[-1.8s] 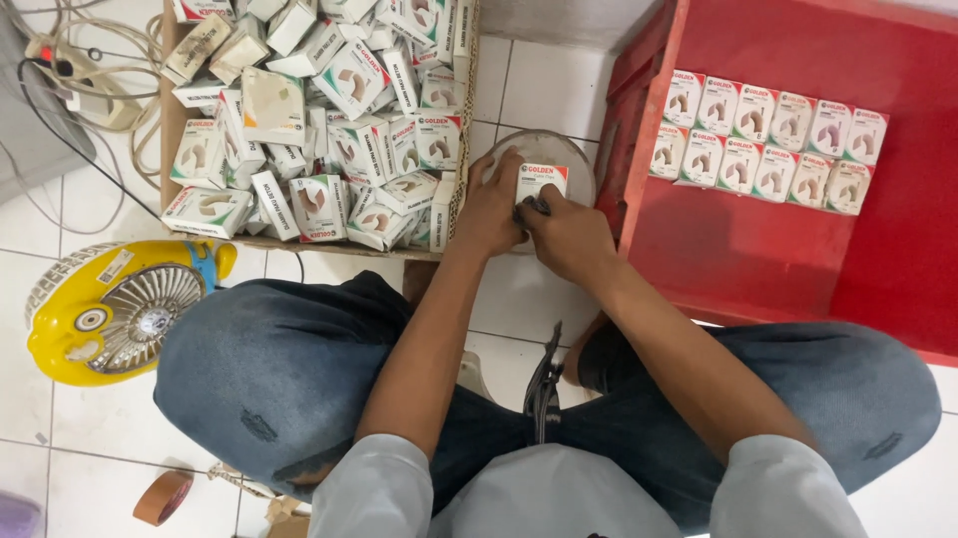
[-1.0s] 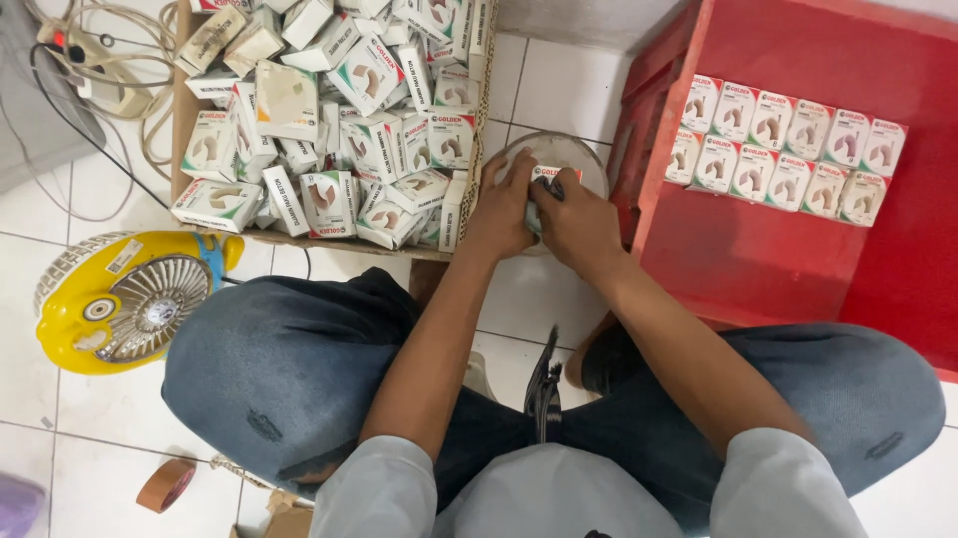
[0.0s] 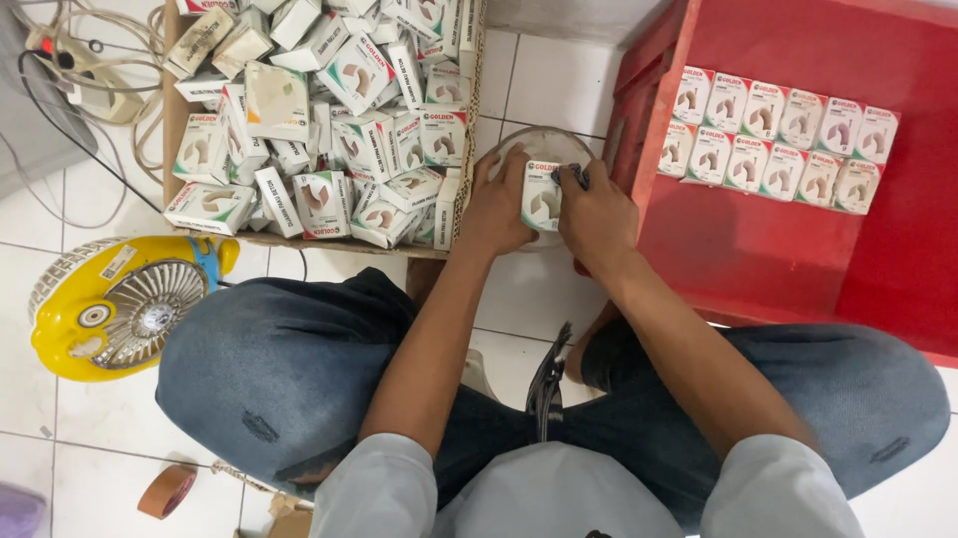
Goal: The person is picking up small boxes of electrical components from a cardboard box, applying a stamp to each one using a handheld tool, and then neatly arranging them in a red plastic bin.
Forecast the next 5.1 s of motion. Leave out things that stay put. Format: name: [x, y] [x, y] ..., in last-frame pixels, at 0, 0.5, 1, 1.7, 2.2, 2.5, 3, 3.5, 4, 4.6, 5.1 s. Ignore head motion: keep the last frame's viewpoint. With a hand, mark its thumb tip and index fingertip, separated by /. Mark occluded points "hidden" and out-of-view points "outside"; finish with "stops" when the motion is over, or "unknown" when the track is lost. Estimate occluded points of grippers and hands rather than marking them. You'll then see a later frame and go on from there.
dark hand tool with blue patterned cloth: [570, 179] [581, 202] [574, 211] [573, 212] [572, 217] [575, 202] [577, 200] [577, 197] [576, 200] stops
left hand: [534, 236]/[529, 166] [535, 250]/[540, 152] [552, 248]/[557, 166] [554, 240]/[559, 167] stops
right hand: [570, 193]/[563, 173] [582, 192]/[587, 177] [551, 205]/[566, 189] [564, 212]/[566, 193] [563, 212]/[568, 194] [567, 200]/[573, 180] [566, 195]/[572, 179] [571, 194]/[571, 180] [569, 197]/[573, 179] [564, 197]/[570, 175] [562, 201]/[562, 185]

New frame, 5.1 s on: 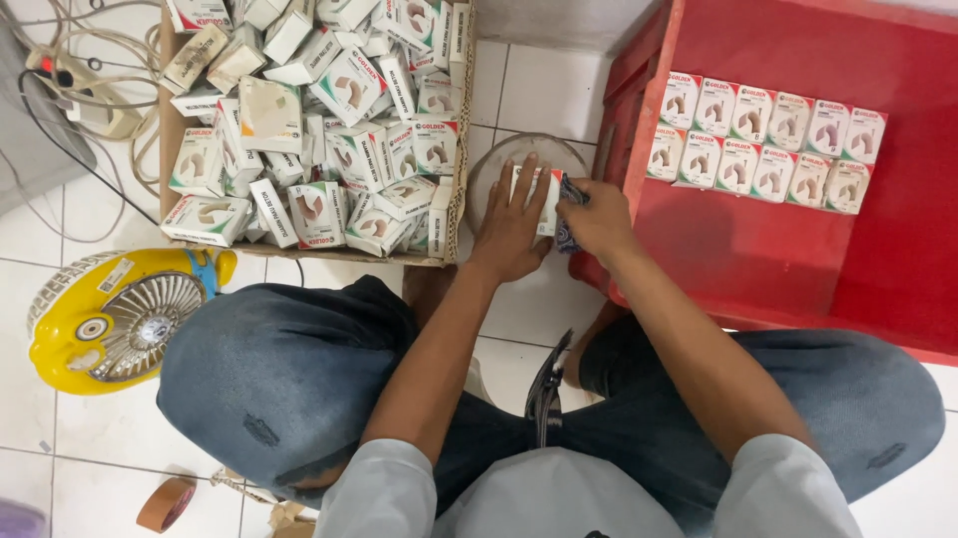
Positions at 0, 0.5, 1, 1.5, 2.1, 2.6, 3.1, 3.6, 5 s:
dark hand tool with blue patterned cloth: [569, 209] [570, 218] [573, 225] [574, 230] [572, 218] [571, 212] [573, 225] [574, 219] [572, 202]
right hand: [553, 206]/[552, 190] [559, 212]/[558, 207] [555, 220]/[556, 213] [557, 224]/[560, 225] [559, 209]/[564, 203] [552, 205]/[558, 187] [557, 216]/[561, 216] [561, 206]/[563, 204] [561, 195]/[566, 185]

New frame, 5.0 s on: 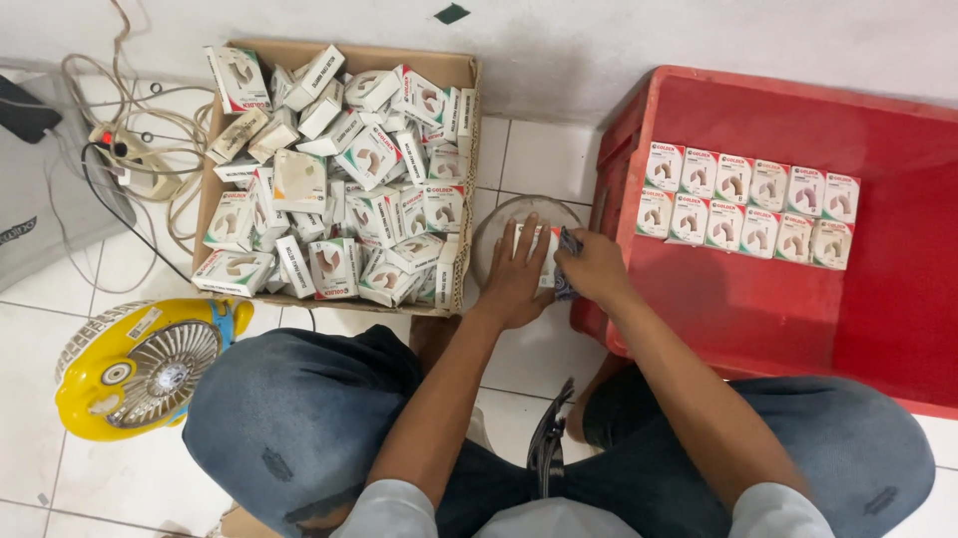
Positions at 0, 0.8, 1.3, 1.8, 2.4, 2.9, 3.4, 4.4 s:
dark hand tool with blue patterned cloth: [567, 257] [567, 259] [565, 263] [565, 264] [567, 263] [568, 268] [571, 282] [568, 262]
right hand: [557, 250]/[562, 241] [546, 254]/[557, 242] [555, 257]/[558, 244] [558, 262]/[560, 246] [552, 256]/[557, 246] [550, 262]/[558, 261] [553, 275]/[556, 276] [554, 257]/[557, 245]

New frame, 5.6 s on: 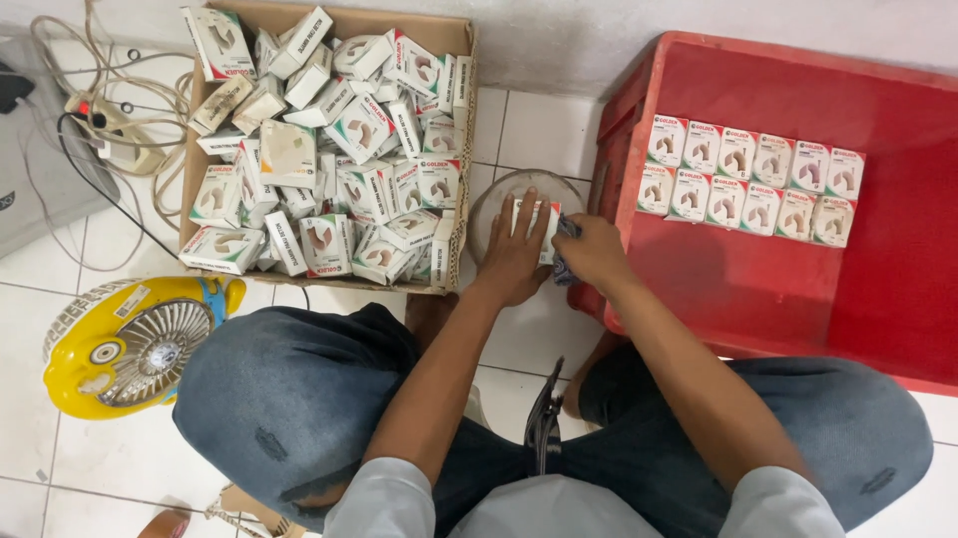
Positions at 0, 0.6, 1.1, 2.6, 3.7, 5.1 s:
dark hand tool with blue patterned cloth: [566, 244] [565, 239] [566, 231] [566, 237] [564, 239] [563, 282]
right hand: [549, 237]/[557, 226] [551, 234]/[558, 220] [553, 225]/[561, 207] [556, 231]/[558, 215] [560, 231]/[562, 213] [554, 268]/[559, 262]

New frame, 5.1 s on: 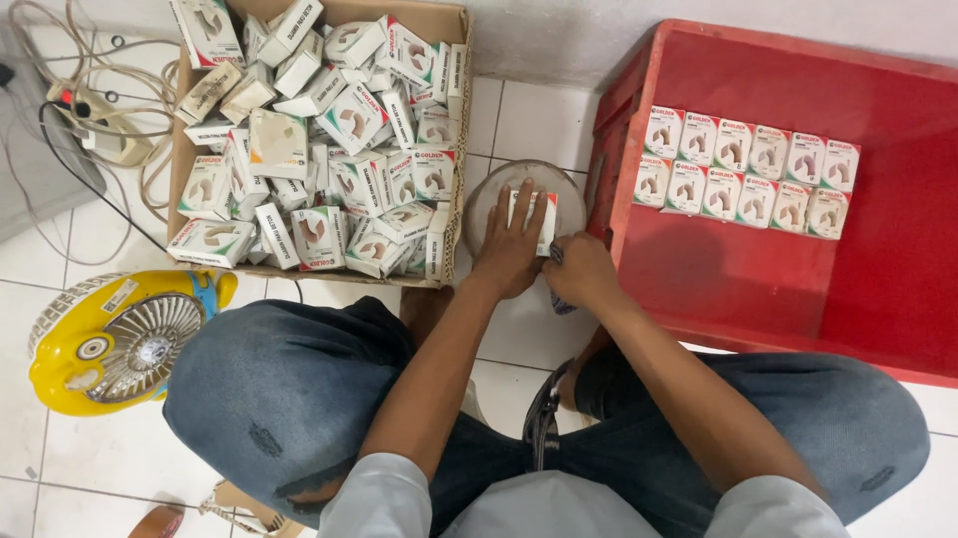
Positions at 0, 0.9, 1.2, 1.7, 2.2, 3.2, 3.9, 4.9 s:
dark hand tool with blue patterned cloth: [558, 275] [563, 239] [566, 253] [569, 272] [587, 243] [564, 246] [564, 234] [563, 242]
right hand: [549, 261]/[555, 255] [547, 231]/[550, 216] [549, 247]/[549, 241] [551, 271]/[551, 264] [573, 238]/[573, 225] [550, 231]/[552, 219] [561, 222]/[563, 204] [550, 227]/[551, 218]

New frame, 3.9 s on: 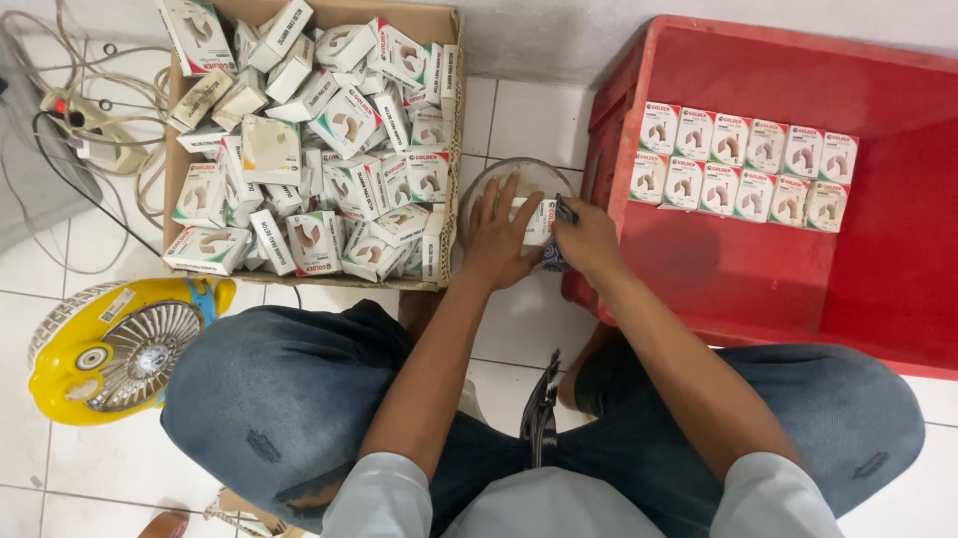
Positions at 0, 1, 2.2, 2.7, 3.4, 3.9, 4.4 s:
right hand: [557, 221]/[559, 203] [546, 227]/[547, 217] [548, 223]/[548, 212] [549, 224]/[549, 217] stops

